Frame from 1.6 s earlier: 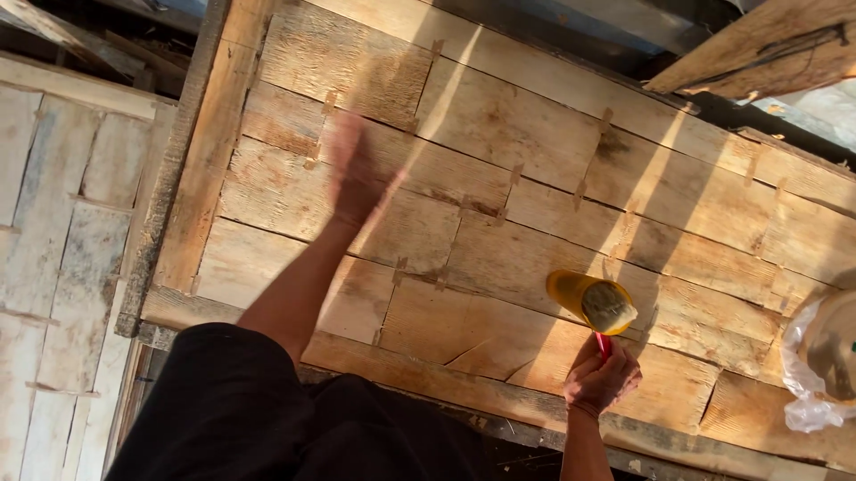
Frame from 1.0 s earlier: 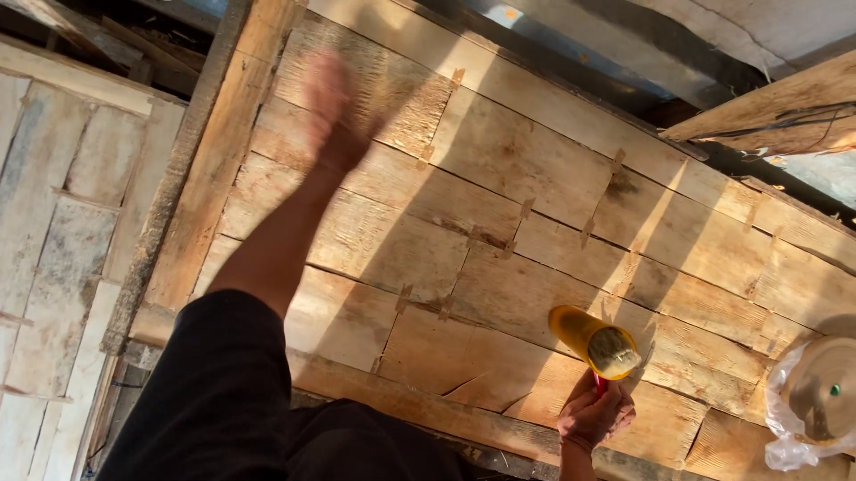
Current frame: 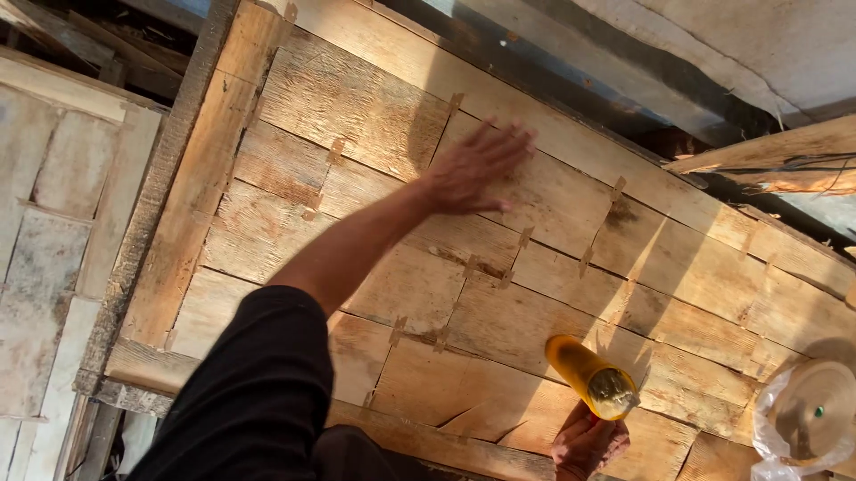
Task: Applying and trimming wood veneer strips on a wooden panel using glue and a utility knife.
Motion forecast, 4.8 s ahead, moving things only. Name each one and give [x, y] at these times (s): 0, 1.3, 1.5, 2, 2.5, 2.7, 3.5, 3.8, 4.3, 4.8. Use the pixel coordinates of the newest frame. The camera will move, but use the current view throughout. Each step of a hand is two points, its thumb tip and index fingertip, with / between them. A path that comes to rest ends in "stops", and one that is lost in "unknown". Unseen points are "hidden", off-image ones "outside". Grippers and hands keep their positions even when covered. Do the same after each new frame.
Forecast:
red utility knife: [591, 418] [604, 410] [604, 416] [595, 419] [602, 411] [601, 403] [591, 467] outside [545, 477] [543, 476]
left hand: [509, 214]/[532, 147] [402, 111]/[353, 63] [405, 124]/[360, 83] [485, 291]/[505, 226] [487, 358]/[507, 298] [385, 243]/[347, 191] [481, 401]/[493, 342] [468, 328]/[441, 277] [297, 310]/[227, 281] [274, 349]/[219, 318]
right hand: [605, 408]/[603, 404] [622, 409]/[616, 406] [602, 409]/[611, 402] [592, 413]/[603, 407] [595, 412]/[606, 405] [595, 406]/[609, 399] [589, 480]/[593, 463] outside outside/[546, 479] outside/[540, 474]

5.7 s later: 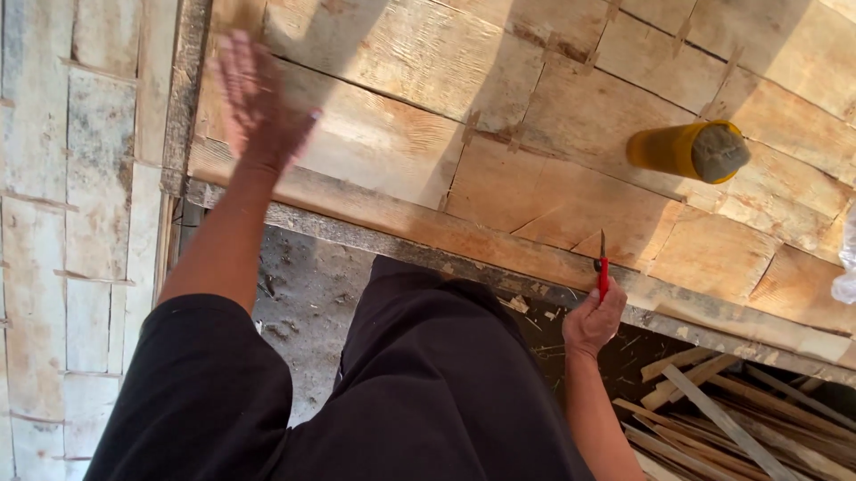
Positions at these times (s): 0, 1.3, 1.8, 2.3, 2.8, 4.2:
red utility knife: [603, 274] [639, 288] [670, 320] [649, 372] [677, 377] [722, 371]
left hand: [313, 100]/[274, 62] [563, 273]/[575, 205] [562, 278]/[584, 224] [627, 294]/[646, 239] [680, 274]/[680, 215] [673, 310]/[660, 256]
right hand: [597, 289]/[606, 277] [621, 298]/[624, 286] [646, 324]/[656, 310] [630, 376]/[632, 366] [663, 383]/[662, 371] [704, 379]/[706, 364]

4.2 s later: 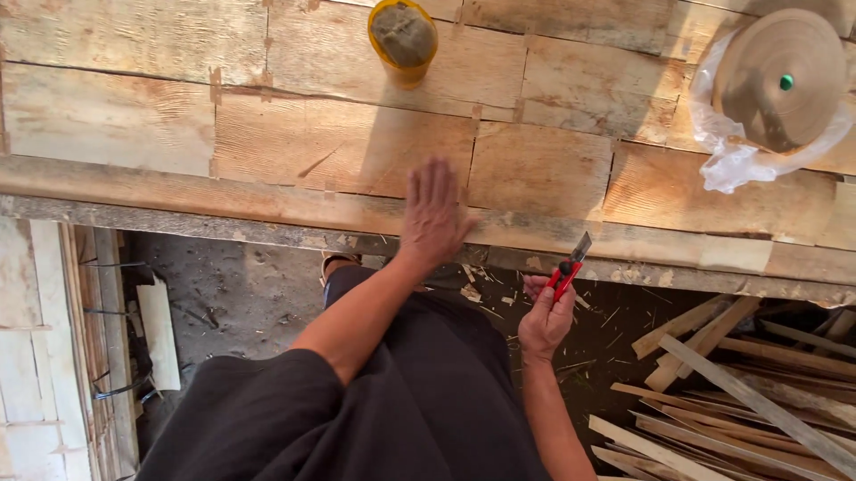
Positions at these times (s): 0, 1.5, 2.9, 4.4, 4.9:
yellow tube container with sponge: [404, 40] [404, 40] [409, 54] [214, 11] [214, 11]
red utility knife: [566, 273] [603, 297] [559, 205] [576, 193] [596, 191]
left hand: [483, 216]/[449, 161] [565, 208]/[582, 147] [439, 96]/[368, 49] [418, 77]/[374, 26] [499, 110]/[481, 49]
right hand: [548, 286]/[550, 270] [579, 307]/[588, 292] [542, 225]/[544, 208] [564, 200]/[585, 189] [582, 202]/[604, 195]

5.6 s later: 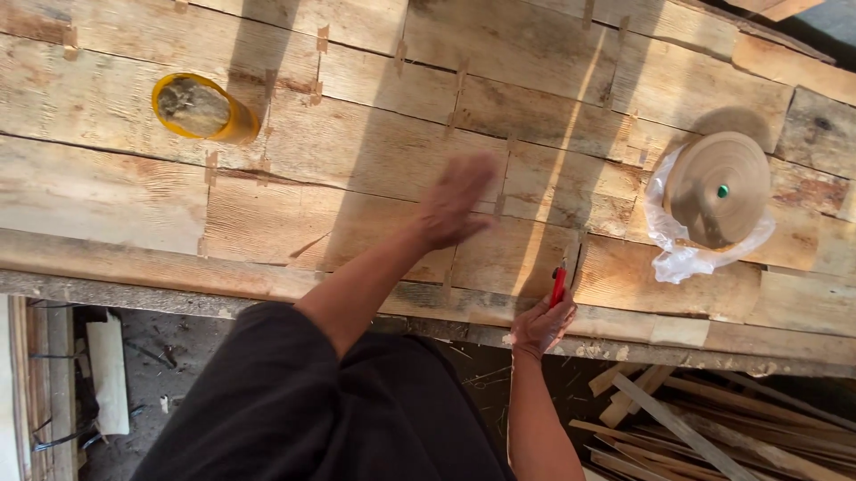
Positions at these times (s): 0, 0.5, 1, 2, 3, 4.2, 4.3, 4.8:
red utility knife: [558, 285] [551, 279] [549, 284] [547, 280] [545, 277] [546, 277] [552, 282] [600, 321]
left hand: [495, 229]/[495, 169] [426, 195]/[391, 146] [365, 105]/[314, 66] [468, 113]/[440, 47] [548, 84]/[569, 26] [575, 181]/[607, 137] [576, 191]/[611, 158] [555, 251]/[583, 206]
right hand: [551, 294]/[564, 285] [546, 291]/[559, 283] [543, 292]/[553, 286] [541, 290]/[554, 284] [539, 284]/[554, 277] [543, 283]/[556, 277] [545, 288]/[558, 281] [581, 319]/[582, 309]

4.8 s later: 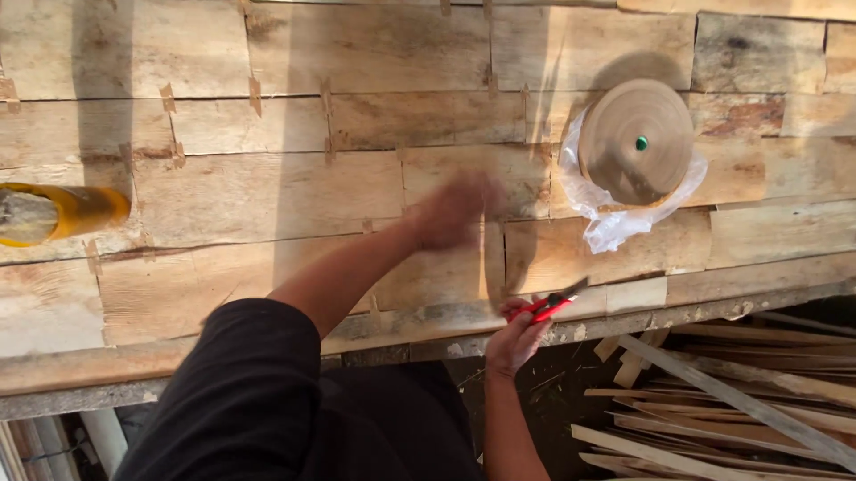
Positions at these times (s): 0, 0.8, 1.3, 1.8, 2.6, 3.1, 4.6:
yellow tube container with sponge: [56, 212] [56, 212] [56, 212] [56, 212] [56, 212] [16, 211] [403, 182]
red utility knife: [548, 305] [635, 308] [664, 306] [659, 310] [491, 284] [474, 295] [688, 224]
left hand: [481, 245]/[500, 192] [518, 337]/[513, 275] [568, 330]/[579, 278] [577, 365]/[586, 315] [235, 284]/[202, 294] [73, 187]/outside [428, 185]/[351, 167]
right hand: [527, 307]/[530, 295] [617, 319]/[619, 302] [647, 316]/[647, 297] [646, 318]/[645, 301] [500, 299]/[496, 286] [478, 311]/[475, 299] [679, 242]/[689, 235]

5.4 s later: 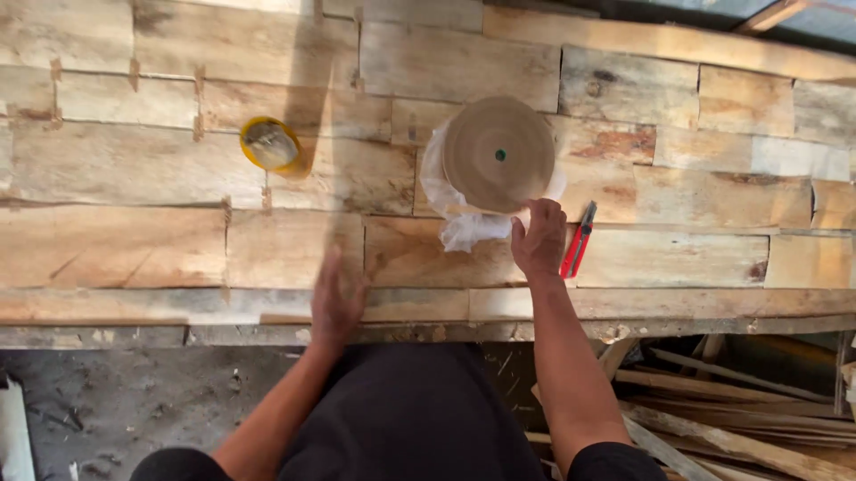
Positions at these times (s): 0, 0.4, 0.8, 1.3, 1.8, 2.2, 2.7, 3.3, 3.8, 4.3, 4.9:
large brown paper tape roll: [499, 155] [505, 147] [503, 149] [506, 142] [564, 128] [637, 115] [700, 117] [787, 158] [685, 199] [671, 202] [676, 196]
thin white plastic bag: [465, 220] [465, 220] [465, 220] [465, 220] [465, 220] [465, 220] [515, 162] [678, 200] [654, 244] [665, 246] [721, 234]
left hand: [369, 281]/[340, 250] [368, 320]/[348, 285] [376, 324]/[334, 297] [377, 323]/[334, 297] [375, 314]/[336, 288] [363, 305]/[324, 273] [486, 195]/[451, 184] [674, 193]/[668, 174] [655, 234]/[643, 226] [647, 262]/[638, 249] [639, 254]/[637, 256]
right hand: [516, 218]/[528, 196] [519, 151]/[542, 108] [507, 156]/[530, 82] [513, 145]/[546, 82] [568, 128]/[625, 87] [639, 119]/[708, 111] [707, 122]/[763, 121] [798, 171]/outside [691, 203]/[739, 217] [677, 205]/[725, 226] [655, 248]/[656, 240]

